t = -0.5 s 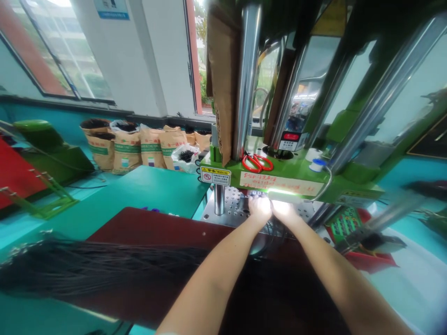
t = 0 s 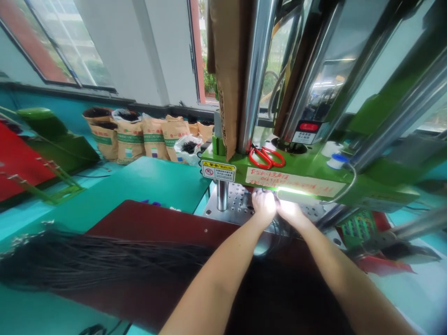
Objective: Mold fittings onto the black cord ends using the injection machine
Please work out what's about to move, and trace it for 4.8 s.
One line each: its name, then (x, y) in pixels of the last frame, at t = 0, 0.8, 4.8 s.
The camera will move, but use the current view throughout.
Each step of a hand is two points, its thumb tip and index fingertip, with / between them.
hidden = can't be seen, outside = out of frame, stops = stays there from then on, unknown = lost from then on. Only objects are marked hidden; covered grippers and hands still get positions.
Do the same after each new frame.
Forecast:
small bunch of black cords: (270, 233) (274, 227) (280, 246)
left hand: (272, 197)/(272, 199) (269, 194)/(271, 192) (187, 317)/(177, 301)
right hand: (276, 198)/(273, 200) (279, 203)/(276, 197) outside

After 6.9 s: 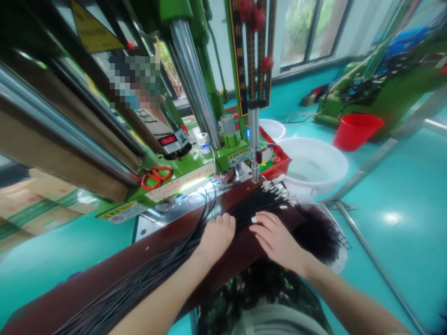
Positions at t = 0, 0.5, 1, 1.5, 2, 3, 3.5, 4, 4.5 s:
small bunch of black cords: (237, 214) (240, 214) (264, 198) (270, 201) (291, 219) (278, 243) (261, 245) (225, 254) (116, 293)
left hand: (226, 225)/(230, 226) (225, 228)/(229, 225) (261, 204)/(261, 212) (262, 213)/(264, 230) (254, 215)/(251, 210) (290, 261)/(277, 243) (271, 239)/(275, 246) (225, 247)/(234, 251) (158, 263)/(171, 291)
right hand: (261, 233)/(250, 230) (261, 188)/(253, 181) (276, 179)/(263, 173) (289, 174)/(279, 173) (298, 209)/(295, 210) (270, 220)/(265, 225) (253, 216)/(250, 224) (262, 206)/(268, 215) (283, 220)/(287, 228)

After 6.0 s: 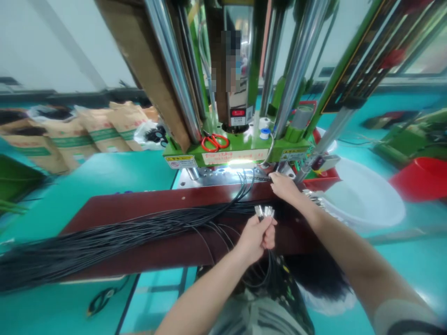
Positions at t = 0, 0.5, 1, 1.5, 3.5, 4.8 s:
small bunch of black cords: (265, 233) (265, 239) (278, 244) (278, 243) (275, 248) (271, 248)
long metal fixture bar: (263, 179) (269, 195) (283, 206) (282, 206) (277, 208) (275, 213)
left hand: (274, 216)/(274, 223) (274, 222)/(272, 226) (295, 234)/(289, 234) (298, 234)/(289, 236) (280, 224)/(277, 230) (273, 217)/(269, 225)
right hand: (273, 182)/(269, 177) (281, 207)/(281, 209) (297, 220)/(286, 214) (297, 222)/(286, 215) (294, 226)/(286, 216) (292, 230)/(283, 218)

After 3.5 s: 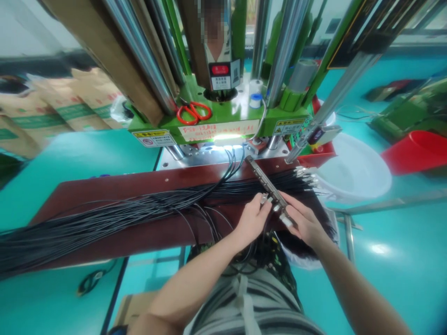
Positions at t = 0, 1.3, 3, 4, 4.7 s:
small bunch of black cords: (264, 226) (259, 226) (255, 228) (256, 230) (269, 199)
long metal fixture bar: (268, 186) (265, 191) (259, 195) (258, 197) (262, 173)
left hand: (271, 202)/(267, 209) (263, 196)/(258, 204) (245, 189)/(243, 199) (246, 190)/(239, 204) (246, 202)/(248, 201)
right hand: (285, 204)/(277, 194) (283, 208)/(275, 196) (282, 210)/(272, 199) (281, 213)/(270, 201) (287, 181)/(278, 175)

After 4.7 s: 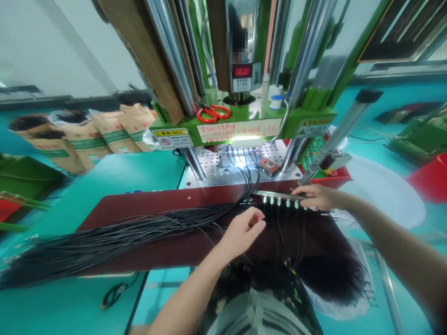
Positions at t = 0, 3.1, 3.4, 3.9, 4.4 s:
small bunch of black cords: (247, 176) (261, 183) (255, 199) (235, 238) (202, 204)
small bunch of black cords: (285, 221) (267, 211) stops
long metal fixture bar: (278, 195) hidden hidden (258, 193) (258, 193)
long metal fixture bar: (241, 151) (248, 154) (246, 159) (246, 163) (256, 179)
left hand: (263, 223)/(265, 221) (262, 165)/(271, 168) (265, 195)/(269, 198) (242, 259)/(247, 270) unknown
right hand: (302, 204)/(293, 198) (262, 139)/(259, 144) (271, 152)/(271, 155) (271, 160)/(268, 161) (280, 179)/(278, 176)

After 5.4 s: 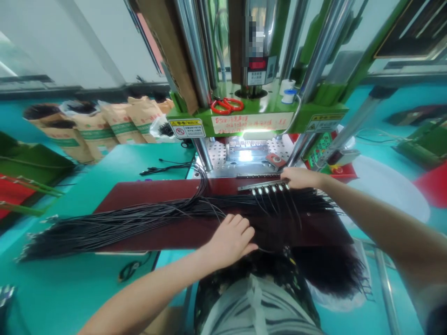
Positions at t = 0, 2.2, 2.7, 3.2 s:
small bunch of black cords: (277, 205) hidden (258, 177) (257, 177)
long metal fixture bar: (262, 185) hidden (253, 157) (254, 152)

